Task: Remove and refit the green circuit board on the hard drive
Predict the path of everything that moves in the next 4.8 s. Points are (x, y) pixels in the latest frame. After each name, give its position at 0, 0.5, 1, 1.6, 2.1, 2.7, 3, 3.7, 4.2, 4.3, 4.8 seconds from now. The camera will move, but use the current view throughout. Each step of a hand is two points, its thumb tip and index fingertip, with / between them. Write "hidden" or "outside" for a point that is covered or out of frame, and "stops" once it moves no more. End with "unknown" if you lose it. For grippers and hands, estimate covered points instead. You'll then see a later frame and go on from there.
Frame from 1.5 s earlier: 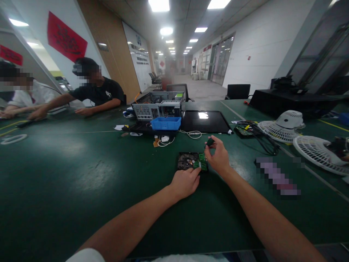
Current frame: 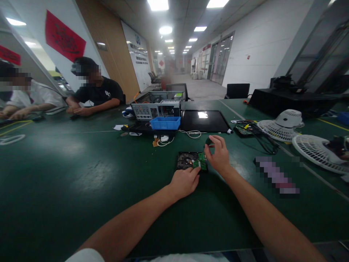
left hand: (199, 176)/(201, 167) (199, 176)/(201, 167) (199, 176)/(201, 167) (199, 176)/(201, 167) (199, 176)/(201, 167) (199, 176)/(201, 167) (199, 176)/(201, 167) (199, 177)/(201, 167) (193, 165)/(192, 164) (181, 154)/(180, 155) (144, 163)/(144, 162)

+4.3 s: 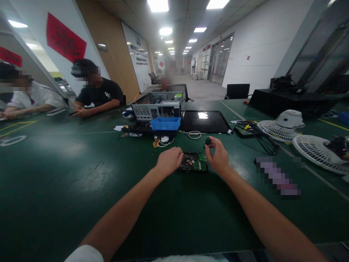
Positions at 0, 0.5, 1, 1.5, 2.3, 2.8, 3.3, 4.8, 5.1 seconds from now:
dark green-handled screwdriver: (208, 143) (207, 144) (207, 144) (207, 144) (208, 143) (208, 145) (210, 145) (196, 163) (199, 160)
tiny screw: hidden (152, 154) (152, 154) (152, 154) (153, 154) (161, 152) (193, 163) (187, 161) (190, 161)
left hand: (181, 154)/(180, 156) (144, 163)/(144, 162) (146, 158)/(147, 159) (151, 150)/(152, 151) (153, 154)/(153, 154) (161, 152)/(161, 154) (191, 167)/(195, 165) (186, 161)/(187, 157) (187, 162)/(188, 156)
right hand: (206, 147)/(210, 137) (205, 147)/(208, 138) (205, 147)/(209, 137) (205, 147)/(209, 137) (206, 147)/(209, 137) (206, 147)/(208, 138) (206, 146)/(210, 138) (190, 163)/(189, 165) (193, 160)/(190, 160)

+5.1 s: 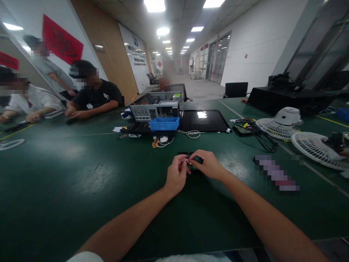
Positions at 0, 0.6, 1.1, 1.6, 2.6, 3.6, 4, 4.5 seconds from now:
dark green-handled screwdriver: (197, 159) (208, 155) (209, 156) (208, 158) (208, 158) (209, 155) (212, 151) (218, 144)
tiny screw: (189, 161) (203, 159) (202, 162) (202, 163) (203, 163) hidden hidden hidden
left hand: (186, 162)/(186, 156) (186, 161)/(188, 158) (196, 176)/(199, 164) (196, 176)/(199, 164) (194, 176)/(198, 165) (194, 175)/(198, 165) (193, 172)/(191, 155) (195, 172)/(185, 153)
right hand: (191, 160)/(189, 160) (204, 158)/(204, 157) (203, 161)/(203, 160) (203, 163)/(203, 162) (204, 162)/(203, 162) (205, 159)/(204, 159) (207, 154)/(207, 155) (213, 143)/(213, 139)

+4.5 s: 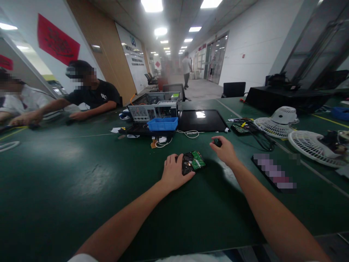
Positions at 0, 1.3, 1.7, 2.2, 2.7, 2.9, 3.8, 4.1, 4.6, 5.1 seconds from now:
hard drive with green circuit board: (190, 163) (189, 162) (190, 162) (190, 162) (190, 162) (190, 162) (190, 162) (190, 162) (187, 162) (197, 169)
dark green-handled screwdriver: (216, 143) (216, 142) (216, 139) (209, 142) (216, 138) (214, 140) (209, 142) (209, 142) (211, 140) (199, 146)
left hand: (194, 172)/(183, 153) (194, 173)/(194, 160) stops
right hand: (211, 143)/(212, 138) (209, 142)/(212, 136) (211, 139)/(215, 134) (205, 143)/(209, 136) (213, 140)/(220, 133) (211, 142)/(219, 135) (206, 144)/(208, 136) (205, 144)/(209, 136) (207, 141)/(212, 134) (196, 148)/(199, 141)

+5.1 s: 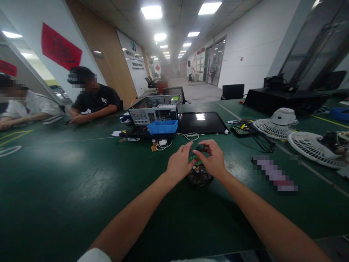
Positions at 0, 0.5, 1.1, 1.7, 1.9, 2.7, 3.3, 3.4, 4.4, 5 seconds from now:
hard drive with green circuit board: (198, 172) (198, 172) (192, 169) (188, 160) stops
dark green-handled screwdriver: (199, 148) (182, 133) (175, 135) (173, 136) (173, 137) (176, 138) stops
left hand: (195, 159)/(193, 144) (191, 134)/(188, 132) (182, 132)/(181, 134) (177, 138)/(177, 130) (179, 139)/(178, 130) (181, 140)/(181, 131) (181, 133)/(181, 132) (181, 133)/(181, 132) (179, 133)/(180, 136) (178, 132)/(179, 134)
right hand: (196, 150)/(199, 144) (165, 182)/(162, 180) (187, 180)/(193, 162) (192, 172)/(186, 156) (193, 172)/(185, 156) (193, 172)/(185, 156) (192, 162)/(187, 157) (192, 161)/(187, 157) (195, 156)/(190, 154) (195, 156)/(189, 154)

